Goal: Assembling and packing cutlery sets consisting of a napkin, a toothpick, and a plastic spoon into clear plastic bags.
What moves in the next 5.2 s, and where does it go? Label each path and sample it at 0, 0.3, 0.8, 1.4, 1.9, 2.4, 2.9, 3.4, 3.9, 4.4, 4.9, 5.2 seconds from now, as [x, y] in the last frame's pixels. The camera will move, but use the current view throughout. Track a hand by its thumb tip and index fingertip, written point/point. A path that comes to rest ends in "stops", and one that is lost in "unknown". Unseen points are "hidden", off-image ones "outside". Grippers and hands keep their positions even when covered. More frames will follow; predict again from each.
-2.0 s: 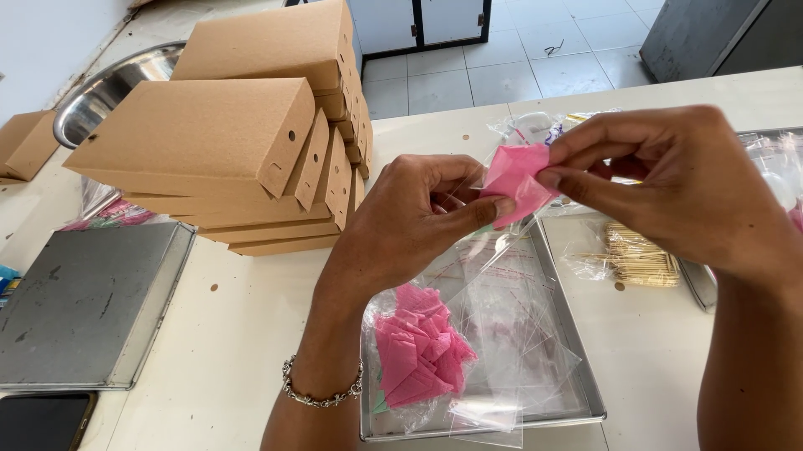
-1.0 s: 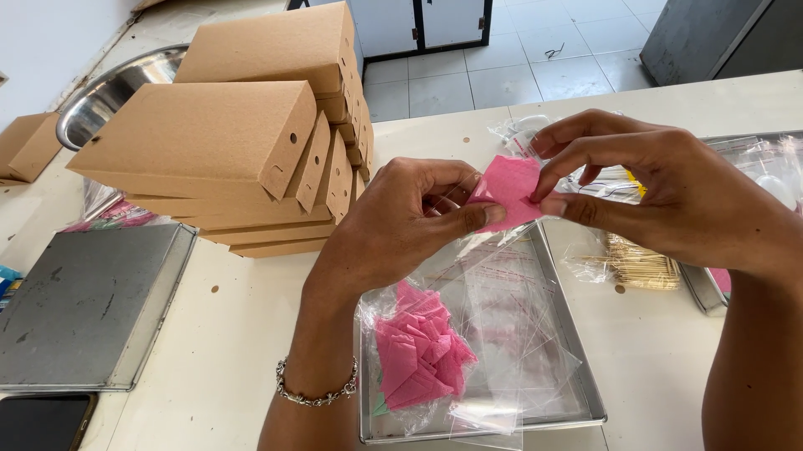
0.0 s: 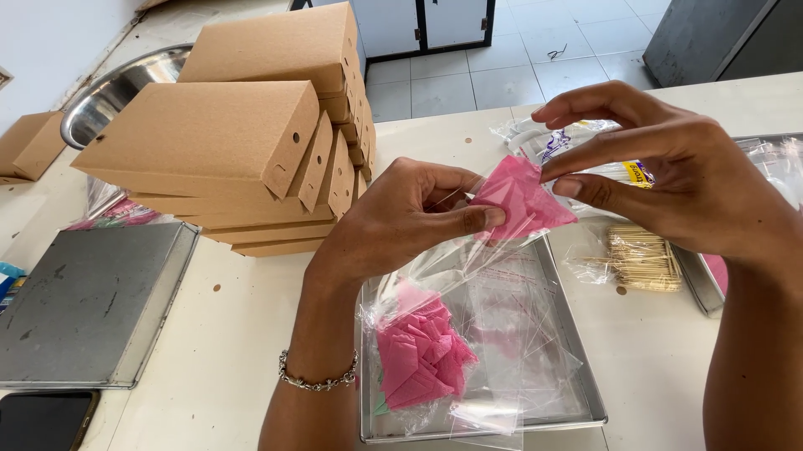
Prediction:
pink folded napkin with green tip: [519, 200] [516, 202] [510, 203] [509, 203] [495, 205] [468, 223] [448, 253] [473, 234] [502, 226] [504, 235] [480, 215] [484, 217]
clear plastic bag: [462, 244] [457, 248] [460, 245] [472, 237] [473, 227] [464, 230] [465, 237] [481, 215] [513, 197] [511, 206] [489, 184] [490, 187]
left hand: [503, 216]/[491, 234] [502, 215]/[465, 238] [505, 218]/[448, 231] [507, 217]/[491, 234] [499, 211]/[455, 231] [497, 209]/[500, 219] [500, 215]/[505, 214] [491, 191]/[501, 196] [450, 137]/[480, 140] [507, 204]/[501, 213] [483, 179]/[482, 187] [485, 178]/[480, 193]
right hand: [567, 192]/[543, 173] [571, 200]/[551, 179] [548, 219]/[523, 196] [533, 230]/[528, 222] [533, 227]/[504, 210] [525, 232]/[495, 205] [504, 254]/[474, 247] [528, 214]/[506, 191] [556, 185]/[540, 179] [548, 184]/[529, 157] [534, 180]/[529, 158] [530, 174]/[536, 165]

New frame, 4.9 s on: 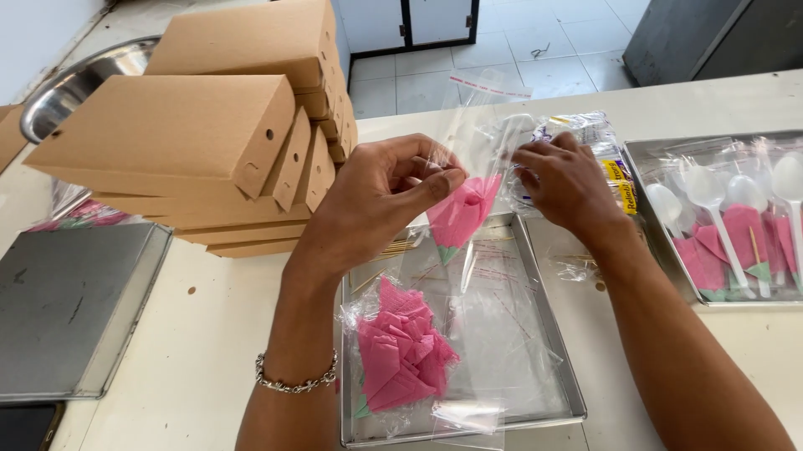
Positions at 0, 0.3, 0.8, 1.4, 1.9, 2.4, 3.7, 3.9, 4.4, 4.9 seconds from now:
pink folded napkin with green tip: [460, 213] [465, 216] [461, 215] [458, 215] [461, 214] [463, 226] [456, 229] [459, 227] [467, 227] [476, 177]
clear plastic bag: [469, 182] [471, 185] [468, 183] [465, 180] [469, 179] [474, 195] [470, 197] [472, 195] [478, 194] [492, 138]
white plastic spoon: hidden hidden hidden hidden hidden [719, 57] [475, 200] [476, 199] [484, 196] [493, 156]
left hand: [463, 176]/[463, 184] [465, 176]/[461, 191] [463, 180]/[463, 186] [461, 177]/[458, 191] [464, 180]/[465, 188] [473, 196]/[467, 203] [470, 187]/[464, 202] [471, 182]/[465, 196] [477, 191]/[476, 177] [479, 189]/[477, 181]
right hand: [516, 177]/[512, 155] [513, 171]/[519, 162] [516, 175]/[529, 173] [527, 182]/[525, 178] [491, 150]/[486, 149] outside [518, 135]/[511, 123] [517, 153]/[496, 135] [508, 160]/[508, 141] [524, 113]/[588, 34]

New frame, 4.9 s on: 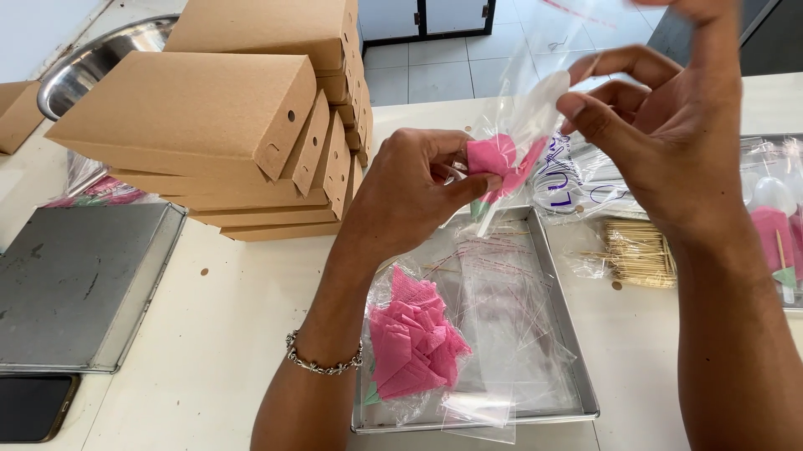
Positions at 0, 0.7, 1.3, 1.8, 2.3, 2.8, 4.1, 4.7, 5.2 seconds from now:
pink folded napkin with green tip: [502, 165] [467, 115] [464, 122] [469, 128] [474, 131] [476, 134] [481, 135] [493, 172] [498, 172]
clear plastic bag: [521, 125] [480, 87] [481, 90] [488, 96] [492, 100] [494, 103] [505, 91] [528, 137] [532, 134]
white plastic spoon: [521, 144] [481, 93] [467, 105] [479, 112] [479, 117] [480, 119] [498, 115] [518, 164] [520, 164]
left hand: [505, 177]/[502, 169] [477, 145]/[470, 124] [463, 139]/[465, 141] [470, 144]/[473, 144] [470, 151]/[478, 149] [476, 150]/[477, 153] [486, 155]/[479, 163] [487, 189]/[483, 188] [495, 188]/[490, 189]
right hand: [557, 100]/[634, 17] [499, 213]/[483, 182] [421, 263]/[421, 264] [434, 212]/[439, 217] [447, 250]/[444, 256] [442, 256]/[450, 254] [459, 200]/[463, 213] [723, 37]/[683, 57] [650, 66]/outside

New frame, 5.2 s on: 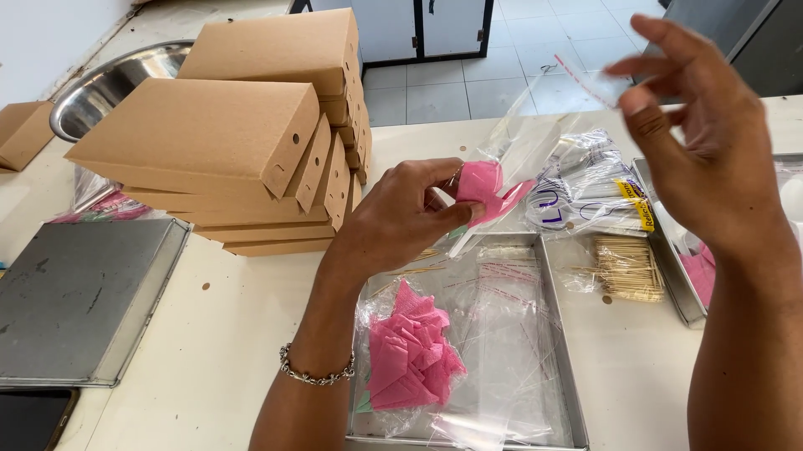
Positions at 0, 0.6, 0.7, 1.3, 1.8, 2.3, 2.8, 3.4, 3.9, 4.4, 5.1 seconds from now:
pink folded napkin with green tip: [487, 192] [527, 212] [528, 219] [511, 208] [732, 276] stops
clear plastic bag: [518, 157] [544, 184] [546, 192] [504, 160] [719, 250] stops
white plastic spoon: [504, 185] [546, 191] [546, 200] [527, 185] [704, 251] stops
pink folded napkin with green tip: hidden hidden hidden hidden hidden hidden hidden hidden [403, 357] [477, 224] [488, 157]
left hand: [484, 207]/[480, 207] [502, 227]/[503, 193] [505, 227]/[507, 194] [498, 167]/[501, 155] [500, 170]/[504, 150] [493, 168]/[503, 157] [486, 168]/[497, 159] [484, 175]/[496, 167] [483, 183]/[497, 170] [460, 209]/[468, 154] [455, 163]/[457, 172]
right hand: [619, 99]/[628, 35] [598, 112]/[591, 113] [580, 135]/[575, 129] [546, 197]/[544, 185] [788, 187]/outside [577, 183]/[571, 166] [517, 205]/[509, 196] [438, 302]/[434, 306] [395, 362]/[391, 358] [486, 222]/[472, 199] [511, 284]/[502, 268]

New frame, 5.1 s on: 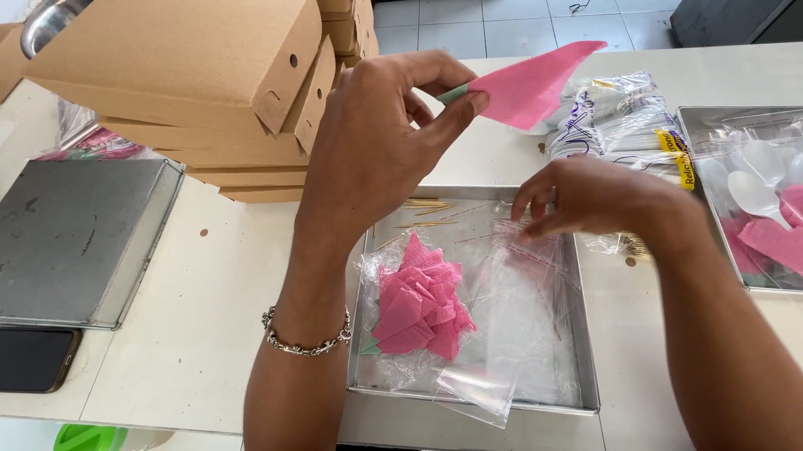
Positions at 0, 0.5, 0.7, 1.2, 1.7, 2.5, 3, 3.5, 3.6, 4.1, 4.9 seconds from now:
pink folded napkin with green tip: [527, 88] [534, 87] [538, 87] [542, 211] [558, 151] [560, 124] [654, 81] [600, 123] [581, 131] [537, 132] [514, 117]
clear plastic bag: [521, 294] [518, 280] [508, 264] [497, 239] [517, 157] [502, 176] [488, 170] [498, 183] [497, 183] [494, 175] [494, 169]
left hand: [486, 95]/[485, 107] [487, 91]/[495, 102] [493, 90]/[497, 109] [507, 199]/[510, 189] [525, 160]/[517, 141] [514, 150]/[506, 131] [524, 139]/[500, 142] [533, 164]/[509, 159] [536, 167]/[513, 161] [530, 144]/[525, 135] [518, 122]/[520, 119]
right hand: [529, 242]/[520, 225] [526, 239]/[527, 234] [525, 213]/[528, 201] [534, 170]/[529, 76] [564, 152]/[552, 141] [559, 121]/[555, 112] [644, 70]/[652, 41] [606, 126]/[601, 103] [582, 138]/[596, 99] [564, 135]/[569, 113] [552, 142]/[536, 106]

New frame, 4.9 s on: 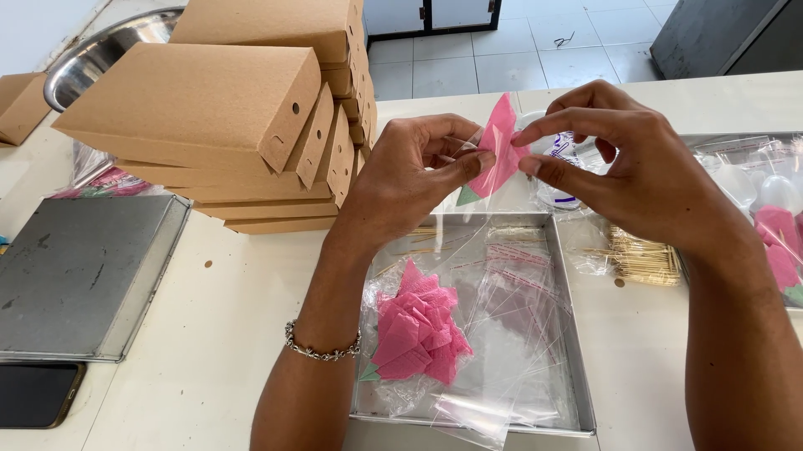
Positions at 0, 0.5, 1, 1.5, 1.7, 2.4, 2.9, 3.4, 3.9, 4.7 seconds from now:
pink folded napkin with green tip: [494, 153] [498, 153] [482, 179] [458, 203] [459, 210] [463, 212] [436, 181] [436, 196] [438, 196] [468, 203]
clear plastic bag: [477, 200] [471, 203] [470, 200] [456, 206] [463, 204] [475, 193] [458, 150] [453, 167] [465, 161] [489, 186]
left hand: [496, 158]/[499, 155] [496, 158]/[496, 151] [498, 163]/[501, 160] [495, 155]/[503, 159] [499, 160]/[505, 160] [500, 168]/[500, 161] [463, 127]/[463, 128] [468, 143]/[468, 145] [474, 142]/[471, 147] [508, 159]/[502, 163]
right hand: [530, 174]/[514, 143] [531, 177]/[512, 156] [506, 195]/[492, 182] [493, 207]/[477, 192] [506, 192]/[485, 177] [510, 198]/[496, 164] [440, 241]/[455, 244] [428, 244]/[444, 254] [517, 117]/[525, 117] [539, 141]/[542, 129]

